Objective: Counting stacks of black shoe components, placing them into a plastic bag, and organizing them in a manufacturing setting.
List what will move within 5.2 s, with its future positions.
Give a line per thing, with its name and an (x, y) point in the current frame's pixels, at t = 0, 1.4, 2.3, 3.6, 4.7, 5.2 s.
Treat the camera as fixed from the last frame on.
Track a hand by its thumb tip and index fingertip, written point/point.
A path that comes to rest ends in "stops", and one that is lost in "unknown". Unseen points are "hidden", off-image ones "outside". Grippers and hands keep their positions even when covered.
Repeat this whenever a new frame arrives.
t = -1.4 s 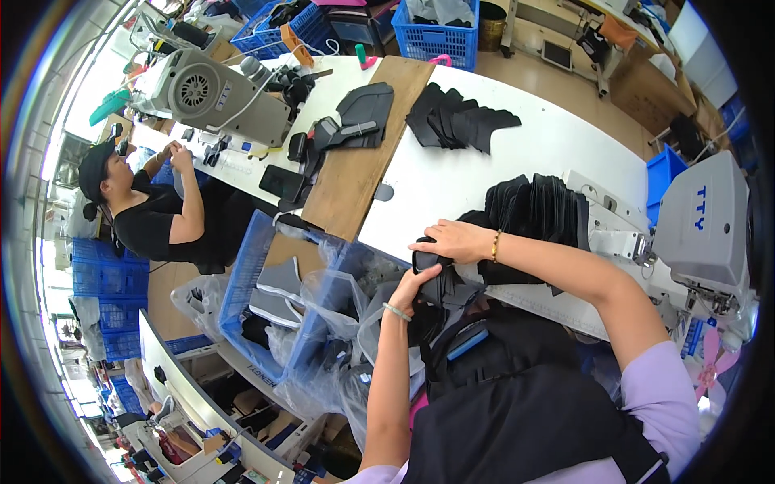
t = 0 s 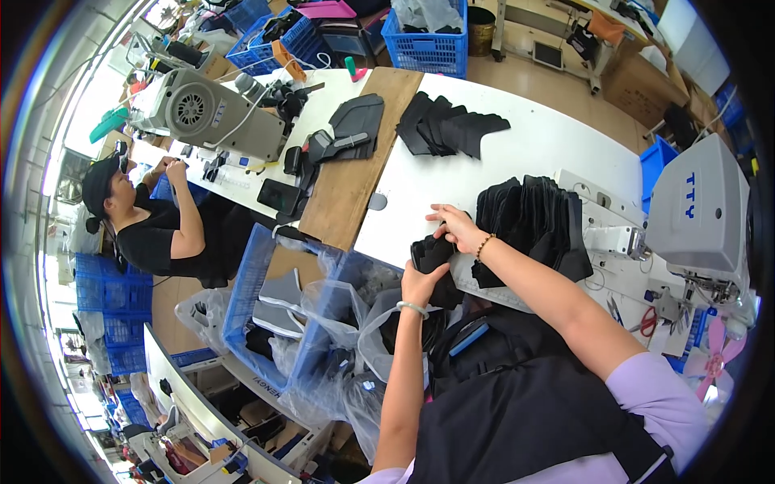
thick stack of black shoe pieces: (436, 264) (459, 258) (413, 261) (440, 283) (474, 306) (488, 302)
left hand: (444, 268)/(423, 259) (472, 278)/(439, 259) (407, 249)/(409, 246) (409, 280)/(433, 266) (478, 329)/(475, 291) (491, 329)/(494, 290)
right hand: (441, 210)/(433, 207) (465, 225)/(458, 235) (453, 218)/(450, 221) (427, 268)/(426, 262) (483, 283)/(497, 247) (512, 322)/(508, 279)

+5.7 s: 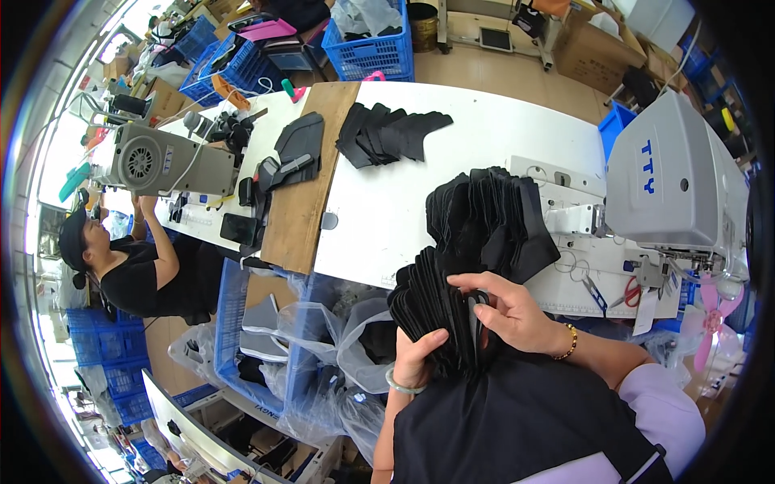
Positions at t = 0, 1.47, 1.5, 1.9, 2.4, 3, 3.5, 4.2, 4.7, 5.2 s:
thick stack of black shoe pieces: (438, 310) (460, 310) (460, 310) (464, 308) (468, 302) (461, 305) (466, 304) stops
left hand: (443, 332)/(447, 302) (464, 345)/(454, 299) (464, 345)/(454, 299) (456, 349)/(448, 300) (460, 345)/(450, 294) (466, 339)/(454, 293) (458, 343)/(451, 298) (454, 332)/(451, 292) (455, 328)/(454, 293) (451, 316)/(456, 295)
right hand: (477, 308)/(457, 273) (493, 314)/(466, 265) (493, 314)/(468, 267) (468, 316)/(483, 283) (484, 298)/(474, 247) (479, 295)/(484, 256) (467, 300)/(481, 256) (480, 295)/(457, 264) (473, 294)/(475, 263) (478, 286)/(462, 258)

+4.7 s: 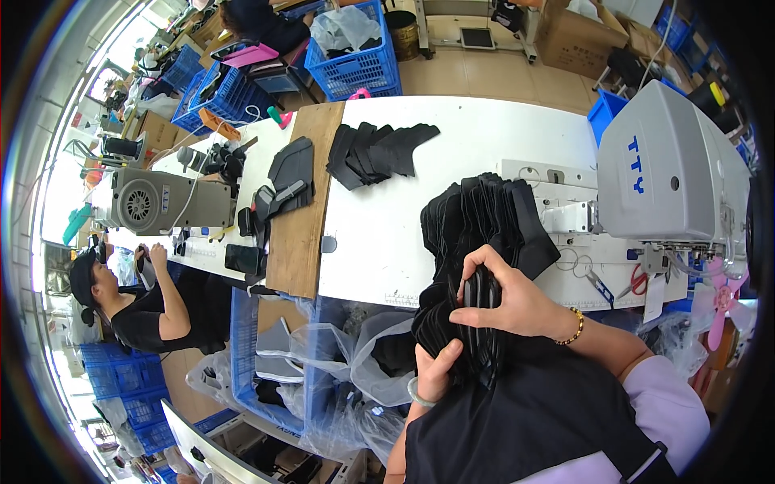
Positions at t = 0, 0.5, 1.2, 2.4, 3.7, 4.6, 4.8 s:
thick stack of black shoe pieces: (460, 322) (467, 320) (467, 318) (400, 165) stops
thin stack of black shoe pieces: hidden hidden hidden (376, 312) (390, 326) (401, 329) (402, 322)
left hand: (455, 343)/(453, 309) (451, 332)/(455, 310) (440, 319)/(456, 303) (370, 307)/(387, 291) (415, 333)/(416, 321) (395, 335)/(416, 310) (398, 328)/(417, 304)
right hand: (469, 310)/(469, 280) (473, 302)/(455, 276) (480, 290)/(471, 268) (402, 127)/(420, 117) (408, 321)/(412, 298) (406, 308)/(421, 296) (410, 294)/(416, 277)

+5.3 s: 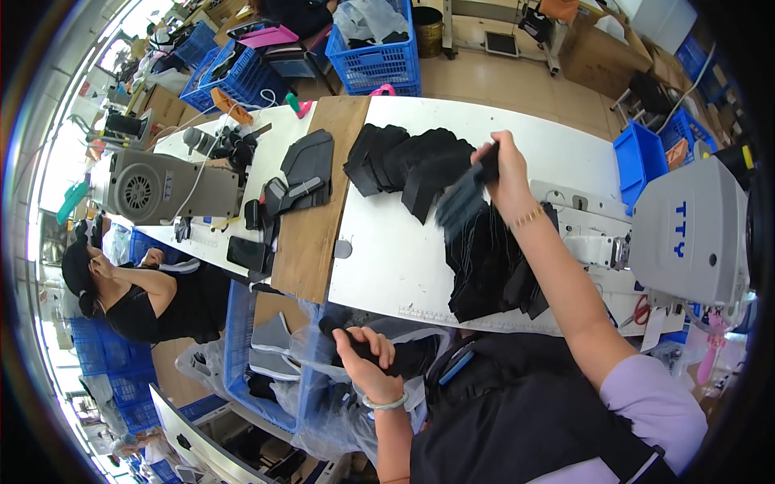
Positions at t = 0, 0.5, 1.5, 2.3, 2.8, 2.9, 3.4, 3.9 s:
thin stack of black shoe pieces: (351, 341) (406, 313) (621, 371) (636, 393) (637, 377) (635, 370) (659, 360) (661, 391)
clear plastic bag of black pieces: hidden hidden (621, 382) (621, 382) (609, 376) (625, 382) (650, 397) (657, 411)
left hand: (339, 331)/(366, 339) (389, 296)/(424, 301) (615, 378)/(602, 385) (644, 385)/(627, 401) (632, 388)/(630, 387) (630, 386)/(627, 377) (654, 371)/(650, 370) (659, 396)/(655, 395)
right hand: (495, 136)/(487, 143) (483, 141)/(502, 142) (643, 363)/(632, 362) (618, 405)/(614, 405) (608, 389)/(605, 389) (620, 397)/(618, 395) (651, 414)/(640, 420) (652, 425)/(639, 432)

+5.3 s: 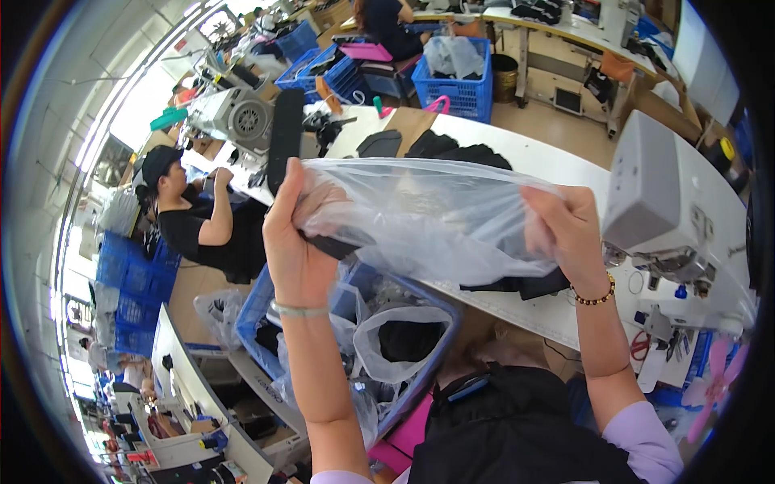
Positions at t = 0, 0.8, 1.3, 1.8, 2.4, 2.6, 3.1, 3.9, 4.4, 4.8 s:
thin stack of black shoe pieces: (288, 151) (325, 212) (369, 236) (394, 250) (395, 256) (400, 249) (390, 244) (399, 256) (400, 266) (355, 287)
clear plastic bag of black pieces: (430, 220) (393, 243) (405, 231) (408, 241) (403, 236) (411, 231) (408, 233) (399, 232) stops
left hand: (290, 165)/(299, 197) (338, 228)/(335, 241) (410, 243)/(402, 235) (400, 262)/(372, 252) (398, 267)/(375, 254) (403, 258)/(377, 249) (377, 260)/(361, 247) (386, 254)/(395, 248) (378, 267)/(398, 245) (374, 276)/(358, 283)
right hand: (526, 191)/(541, 241) (390, 250)/(383, 249) (409, 252)/(410, 251) (432, 264)/(428, 261) (425, 252)/(419, 241) (425, 256)/(422, 242) (420, 235)/(421, 232) (408, 222)/(409, 218) (428, 272)/(411, 245) (418, 264)/(408, 255)

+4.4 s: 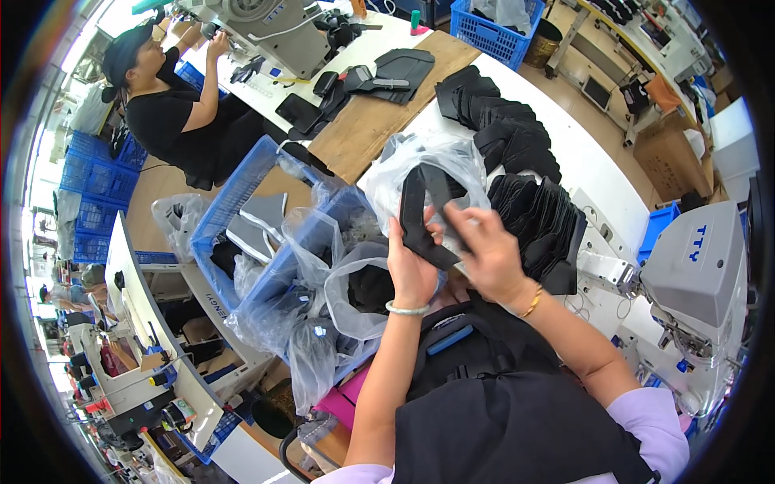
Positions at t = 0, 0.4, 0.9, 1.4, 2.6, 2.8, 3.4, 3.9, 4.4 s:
thin stack of black shoe pieces: (418, 224) (349, 233) (382, 207) (387, 217) (365, 234) (396, 268) (486, 226) (528, 205) (533, 174)
single black shoe piece: hidden hidden hidden hidden (438, 225) (487, 272) hidden hidden hidden
left hand: (390, 218)/(420, 195) (378, 226)/(353, 226) (406, 210)/(363, 200) (409, 216)/(376, 202) (376, 223)/(365, 215) (373, 268)/(410, 255) (465, 246)/(482, 227) (516, 218)/(510, 195) (444, 97)/(440, 86)
right hand: (458, 247)/(451, 209) (441, 228)/(431, 212) (458, 185)/(453, 182) (427, 216)/(425, 206) (466, 228)/(463, 230) (479, 291)/(465, 280) (478, 274)/(491, 250) (520, 217)/(514, 228) (527, 151)/(518, 166)

